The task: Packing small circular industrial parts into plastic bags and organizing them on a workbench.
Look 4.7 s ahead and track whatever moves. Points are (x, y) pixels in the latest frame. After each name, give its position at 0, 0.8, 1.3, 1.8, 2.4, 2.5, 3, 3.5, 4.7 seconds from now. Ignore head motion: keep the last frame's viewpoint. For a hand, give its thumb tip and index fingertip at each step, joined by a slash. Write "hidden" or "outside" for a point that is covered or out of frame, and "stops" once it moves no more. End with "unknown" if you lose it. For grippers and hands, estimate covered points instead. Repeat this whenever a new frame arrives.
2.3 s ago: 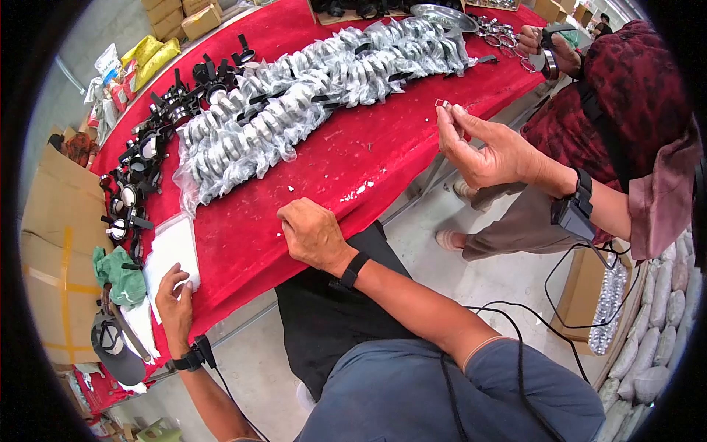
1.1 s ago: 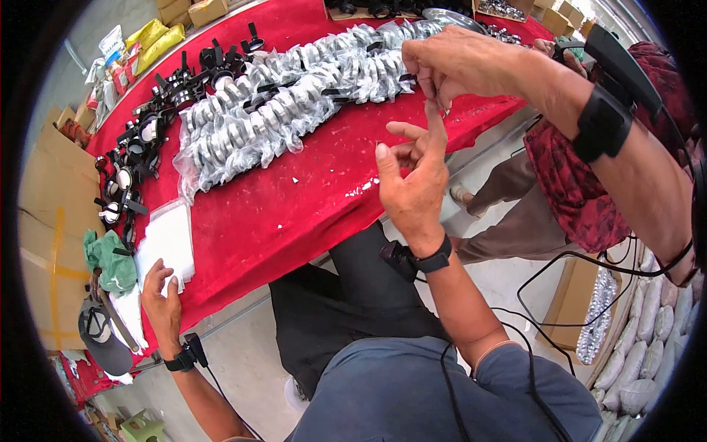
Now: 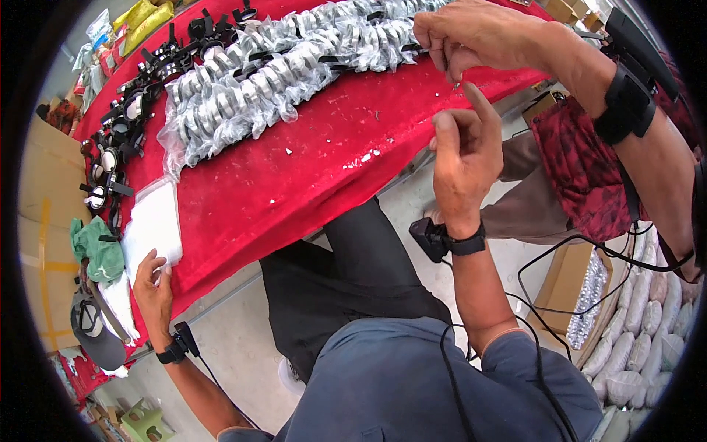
round steel lid with black handle: hidden (117, 188) (117, 188) (118, 183) (124, 206) (170, 223) (260, 214) (263, 215) (255, 210)
clear plastic bag: hidden hidden hidden hidden hidden hidden hidden (153, 247) (112, 228)
left hand: (165, 269)/(162, 261) (122, 203)/(118, 208) (130, 188)/(129, 196) (135, 175)/(138, 181) (174, 237)/(176, 243) (222, 263)/(219, 259) (141, 270)/(136, 270) (131, 264)/(129, 265) (94, 245)/(92, 246)
right hand: (440, 117)/(464, 89) (269, 172)/(273, 168) (267, 172)/(270, 169) (268, 174)/(270, 171) (221, 215)/(216, 194) (202, 255)/(200, 239) (287, 240)/(280, 231) (286, 242)/(279, 235) (285, 233)/(283, 229)

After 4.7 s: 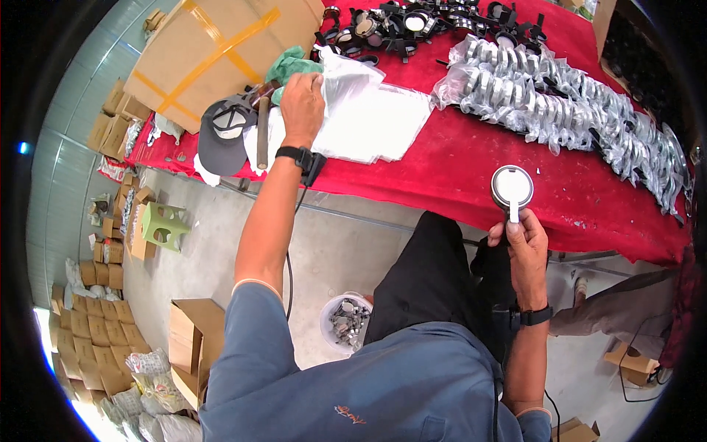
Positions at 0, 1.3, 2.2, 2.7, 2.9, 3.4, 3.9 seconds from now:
round steel lid with black handle: (513, 188) (519, 91) (538, 119) (517, 135) (532, 129) (506, 142) (548, 168)
clear plastic bag: (347, 83) (468, 88) (477, 153) (470, 131) (472, 147) (468, 185) (477, 171)
left hand: (321, 77)/(317, 76) (347, 106)/(347, 103) (451, 137)/(451, 126) (423, 102)/(433, 96) (415, 116)/(401, 98) (475, 197)/(473, 182) (462, 158)/(455, 159)
right hand: (511, 221)/(503, 216) (507, 99)/(508, 89) (531, 161)/(530, 133) (501, 160)/(504, 139) (509, 161)/(517, 144) (482, 181)/(492, 160) (540, 194)/(538, 187)

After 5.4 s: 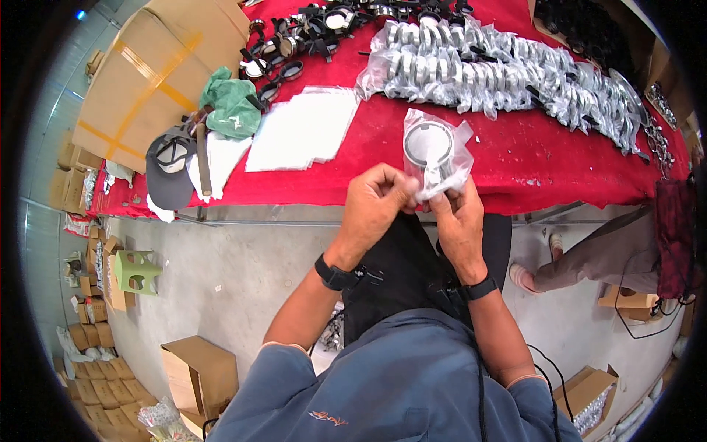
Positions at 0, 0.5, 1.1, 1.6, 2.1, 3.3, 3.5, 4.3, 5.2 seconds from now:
round steel lid with black handle: (429, 147) (379, 113) (363, 22) (384, 34) stops
round steel lid with black handle: (323, 46) (323, 46) hidden hidden (338, 35) (407, 126) (421, 135) (428, 88) (471, 107)
clear plastic bag: (436, 155) (390, 118) (366, 27) (382, 38) stops
clear plastic bag: hidden hidden hidden hidden hidden hidden (292, 133) (349, 121) (433, 166)
left hand: (412, 181)/(410, 185) (401, 160)/(397, 145) (357, 43)/(352, 38) (366, 48)/(357, 40) (354, 38)/(348, 30) (338, 163)/(332, 151) (283, 136)/(274, 128) (328, 138)/(328, 139) (439, 168)/(414, 148)
right hand: (432, 189)/(435, 175) (402, 157)/(392, 146) (421, 153)/(427, 135) (419, 156)/(429, 138) (421, 153)/(430, 137) (404, 163)/(388, 166) (419, 174)/(405, 177) (394, 125)/(395, 112) (434, 152)/(442, 147)

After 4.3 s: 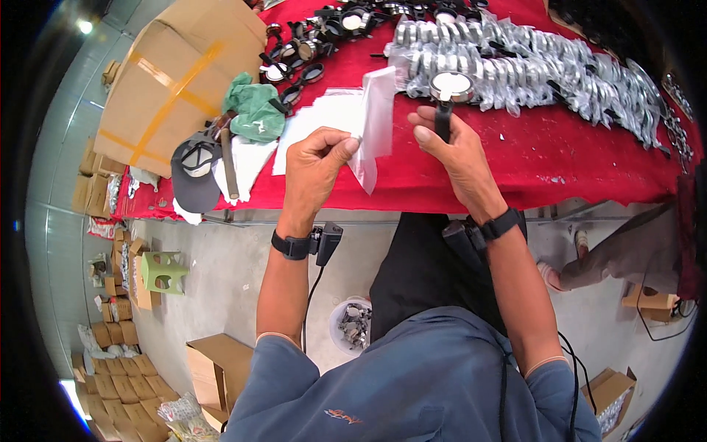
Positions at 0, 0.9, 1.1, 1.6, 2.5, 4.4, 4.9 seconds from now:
round steel lid with black handle: (451, 88) (498, 109) (493, 128) (532, 128) (473, 168) (399, 69) (403, 63)
clear plastic bag: (373, 124) (459, 167) (466, 180) (468, 178) (473, 167) (396, 76) (401, 71)
left hand: (354, 141)/(353, 143) (464, 170)/(439, 150) (474, 188)/(462, 173) (443, 160)/(441, 163) (494, 221)/(496, 211) (379, 84)/(387, 77) (380, 87)/(388, 77)
right hand: (418, 127)/(419, 113) (459, 153)/(467, 148) (472, 164)/(468, 158) (500, 164)/(504, 159) (466, 217)/(473, 214) (489, 160)/(494, 149) (490, 158)/(495, 147)

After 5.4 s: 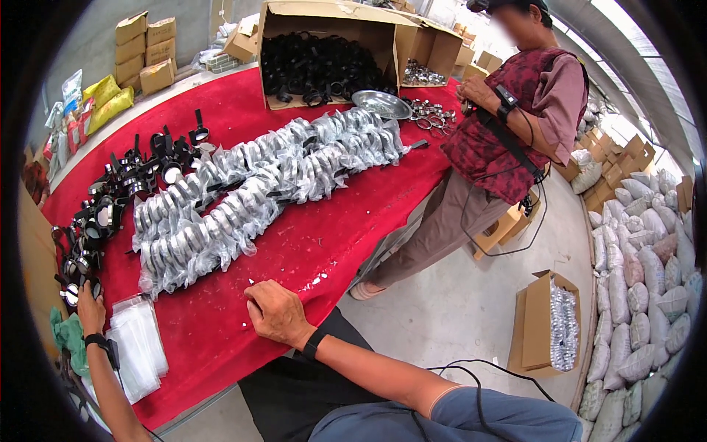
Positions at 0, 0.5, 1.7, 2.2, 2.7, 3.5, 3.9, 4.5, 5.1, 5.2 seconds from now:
round steel lid with black handle: (96, 290) (99, 288) (134, 367) (201, 384) (236, 374) (240, 369) (239, 369) (247, 363) (243, 298) (253, 293)
clear plastic bag: hidden hidden hidden hidden (124, 369) (116, 352) (100, 342) (70, 321) (224, 342) (230, 340)
left hand: (95, 300)/(83, 278) (91, 293)/(91, 290) (154, 352)/(163, 329) (221, 393)/(226, 382) (186, 373)/(172, 361) (110, 355)/(109, 355) (91, 339)/(89, 340) (66, 324)/(66, 326) (225, 346)/(219, 348) (228, 347)/(222, 349)
right hand: (253, 302)/(251, 292) (255, 300)/(253, 290) (217, 344)/(207, 314) (248, 401)/(243, 391) (263, 405)/(264, 403) (266, 401)/(269, 401) (266, 401)/(269, 402) (270, 394)/(271, 397) (253, 325)/(245, 324) (256, 327)/(253, 324)

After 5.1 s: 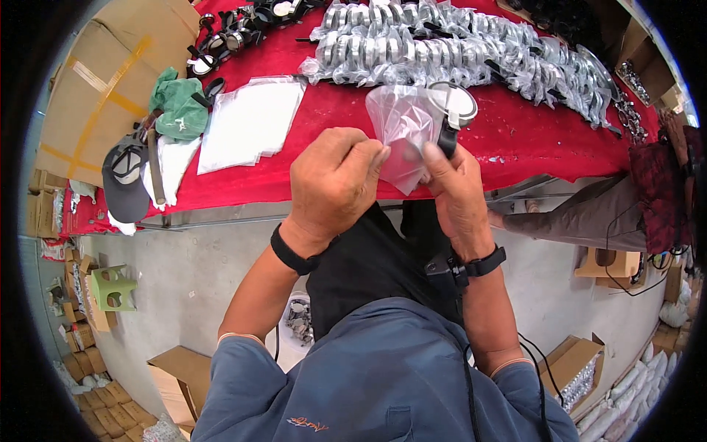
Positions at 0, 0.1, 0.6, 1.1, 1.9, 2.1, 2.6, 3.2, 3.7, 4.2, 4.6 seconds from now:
round steel lid with black handle: (451, 107) (461, 111) (450, 116) (457, 123) (418, 182) (406, 190) (408, 157) (395, 156) (281, 41) (320, 22) (323, 25)
clear plastic bag: (402, 133) (408, 137) (413, 161) (399, 163) (410, 168) (409, 171) (405, 164) (402, 176) (280, 45) (320, 26) (317, 30)
left hand: (378, 148)/(374, 145) (380, 153)/(375, 148) (412, 171)/(395, 150) (386, 162)/(382, 171) (390, 171)/(387, 169) (397, 181)/(395, 176) (417, 212)/(415, 206) (413, 222)/(401, 188) (293, 75)/(281, 64) (300, 36)/(310, 29) (302, 33)/(295, 31)
right hand: (430, 145)/(411, 144) (427, 150)/(417, 150) (411, 171)/(417, 175) (425, 168)/(425, 169) (420, 227)/(431, 245) (394, 228)/(411, 229) (398, 204)/(404, 202) (383, 215)/(382, 195) (402, 149)/(405, 136) (419, 137)/(420, 130) (421, 140)/(422, 134)

